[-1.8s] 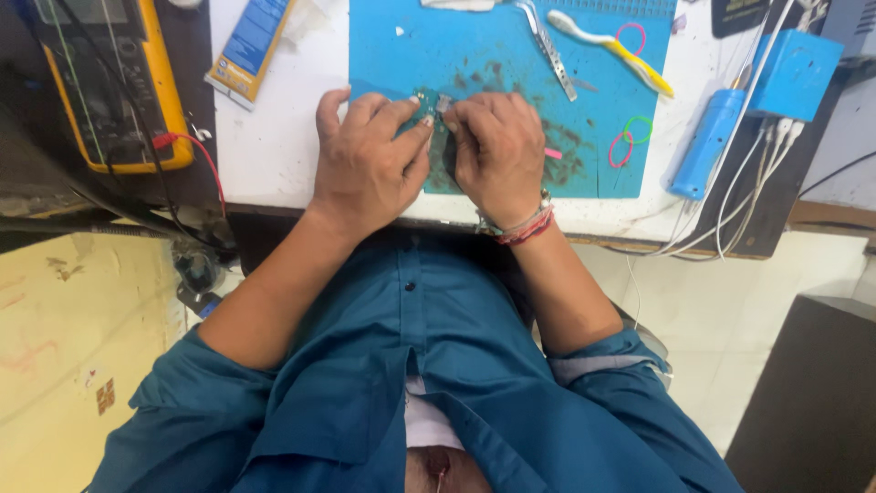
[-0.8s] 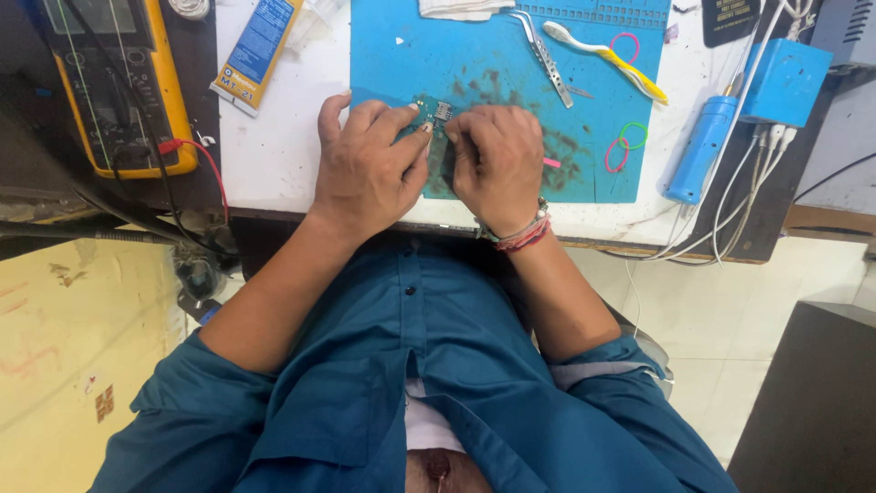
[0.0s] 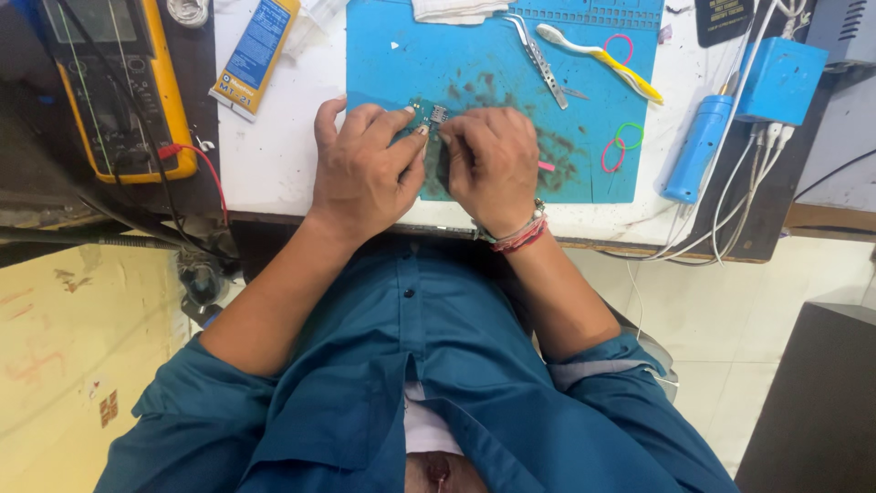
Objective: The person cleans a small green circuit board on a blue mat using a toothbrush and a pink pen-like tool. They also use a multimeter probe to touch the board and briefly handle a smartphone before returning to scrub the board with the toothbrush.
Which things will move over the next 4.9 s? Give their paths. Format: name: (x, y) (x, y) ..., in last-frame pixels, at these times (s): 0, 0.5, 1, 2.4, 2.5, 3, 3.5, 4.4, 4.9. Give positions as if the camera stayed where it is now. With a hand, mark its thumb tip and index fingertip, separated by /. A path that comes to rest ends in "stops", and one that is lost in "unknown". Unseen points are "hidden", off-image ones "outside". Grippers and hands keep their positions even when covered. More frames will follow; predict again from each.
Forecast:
small green circuit board: (435, 115) (448, 125) stops
pink pen-like blade tool: (543, 166) (515, 63) (545, 88) stops
white charging cable: hidden hidden hidden (776, 216) (807, 215) (668, 215) (619, 233) (666, 243) (647, 255)
left hand: (421, 152)/(422, 133) (418, 151)/(419, 132) (420, 151)/(420, 131) (546, 296)/(552, 281) (531, 299)/(544, 271) (545, 219)/(580, 160) (434, 156)/(473, 160) unknown
right hand: (449, 135)/(446, 133) (531, 37)/(531, 17) (544, 19)/(562, 2) (829, 213)/(815, 202) outside (730, 211)/(710, 195) (707, 201)/(782, 194) (543, 34)/(551, 28) (549, 106)/(551, 74)

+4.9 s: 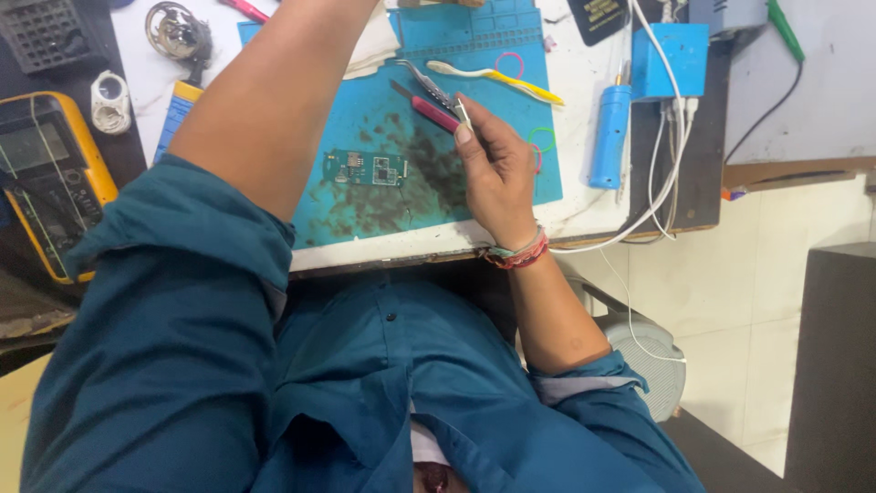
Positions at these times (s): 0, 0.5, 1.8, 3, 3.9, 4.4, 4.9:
pink pen-like blade tool: (438, 116) (438, 116) (438, 116) (438, 116) (414, 116) (418, 132) (374, 213)
white charging cable: (589, 246) (581, 248) (598, 248) (561, 214) stops
smartphone: hidden (388, 35) (366, 136) hidden hidden hidden hidden
right hand: (461, 129)/(459, 100) (450, 133)/(441, 111) (452, 202)/(441, 137) unknown

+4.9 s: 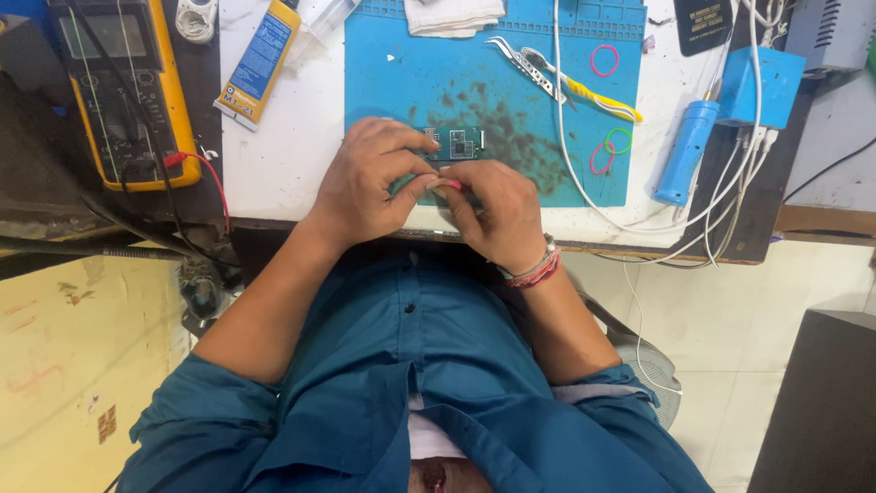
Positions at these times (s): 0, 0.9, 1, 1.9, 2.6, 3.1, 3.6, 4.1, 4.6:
pink pen-like blade tool: (453, 183) (548, 163) (548, 163) (544, 162) (544, 163) (549, 164) (550, 168) (548, 164) (501, 172)
left hand: (433, 184)/(426, 175) (430, 162)/(423, 132) (430, 163)/(424, 133) (430, 162)/(423, 132) (429, 164)/(423, 135) (431, 163)/(425, 134) (430, 167)/(424, 136) (430, 169)/(425, 138) (426, 179)/(435, 168)
right hand: (448, 187)/(449, 173) (461, 143)/(448, 131) (462, 145)/(448, 133) (459, 143)/(449, 136) (461, 148)/(449, 139) (463, 148)/(450, 138) (462, 151)/(451, 141) (460, 157)/(448, 144) (455, 196)/(457, 188)

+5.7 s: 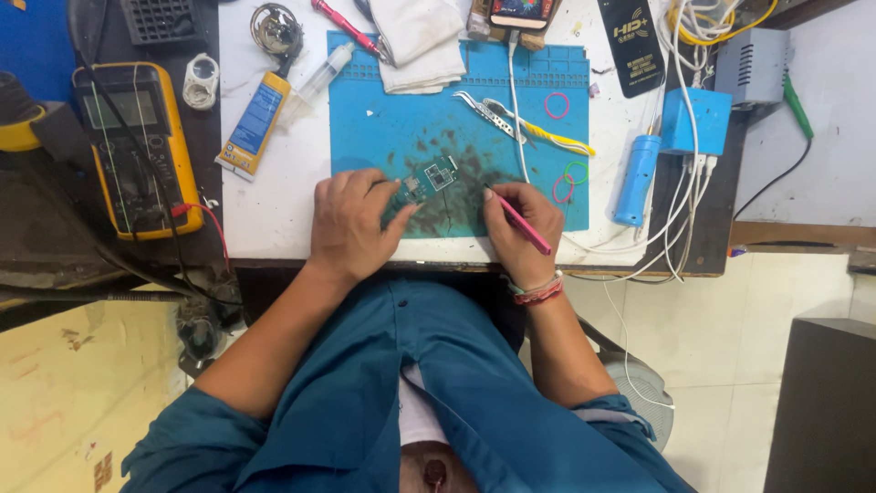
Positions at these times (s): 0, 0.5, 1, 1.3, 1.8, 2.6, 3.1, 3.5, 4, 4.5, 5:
pink pen-like blade tool: (520, 222) (473, 204) stops
right hand: (485, 194)/(493, 193) (429, 190)/(433, 176) stops

